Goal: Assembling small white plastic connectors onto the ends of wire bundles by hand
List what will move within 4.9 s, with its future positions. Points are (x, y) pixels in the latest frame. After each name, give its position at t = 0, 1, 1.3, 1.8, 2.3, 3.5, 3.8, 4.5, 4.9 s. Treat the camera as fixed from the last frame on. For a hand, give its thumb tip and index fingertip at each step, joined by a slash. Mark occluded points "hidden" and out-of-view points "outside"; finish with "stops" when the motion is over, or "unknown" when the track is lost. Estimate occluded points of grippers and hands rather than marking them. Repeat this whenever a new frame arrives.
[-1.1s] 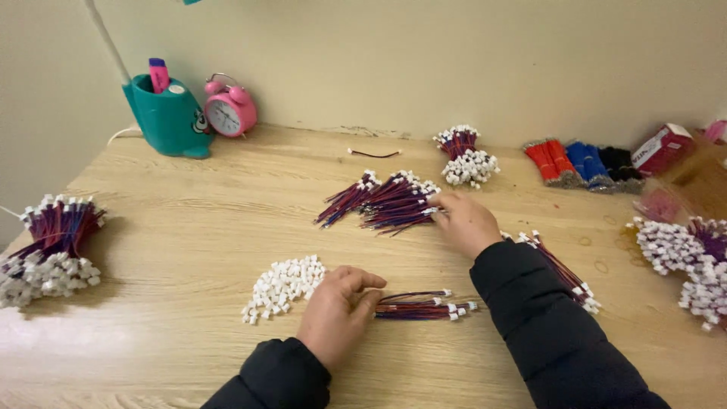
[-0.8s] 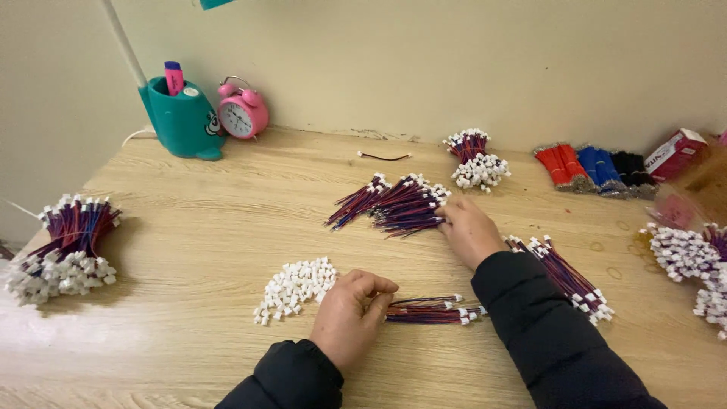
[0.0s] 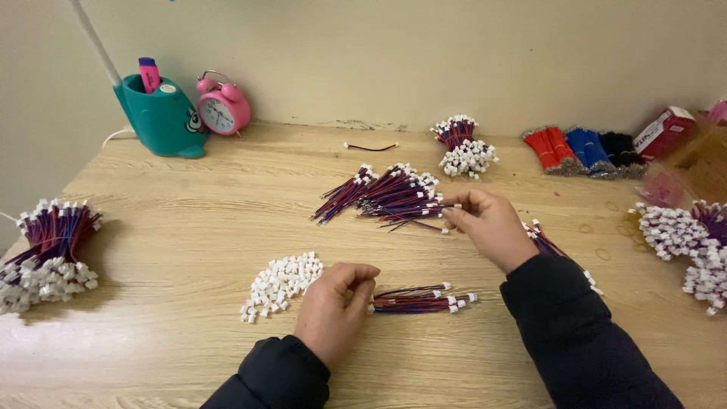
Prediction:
red and blue wire with white connector: (425, 208) (391, 273) (390, 275) (392, 275) (387, 273) (386, 266) (393, 267) (397, 266) (401, 254)
left hand: (369, 282)/(377, 274) (380, 285)/(379, 278) (378, 285)/(379, 279) (380, 284)/(382, 280) (375, 280)/(380, 281) (377, 280)/(381, 277) (384, 283)/(386, 287) (378, 279)/(381, 286) (365, 275)/(369, 276)
right hand: (445, 214)/(443, 206) (426, 216)/(417, 207) (428, 220)/(427, 214) (422, 211)/(417, 209) (408, 264)/(394, 260) (409, 266)/(401, 265) (408, 258)/(397, 257) (415, 254)/(407, 261) (438, 229)/(435, 240)

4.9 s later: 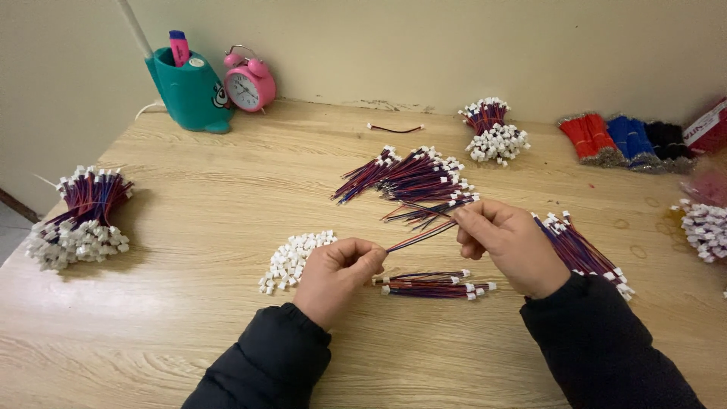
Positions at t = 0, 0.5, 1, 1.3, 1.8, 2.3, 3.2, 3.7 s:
red and blue wire with white connector: (420, 236) (406, 258) (405, 253) stops
right hand: (460, 213)/(456, 224) (407, 260)/(405, 251) (415, 252)/(410, 259) (413, 255)/(407, 262) (411, 252)/(407, 260) (409, 255)/(395, 250) (404, 259)/(405, 262) (408, 256)/(410, 265)

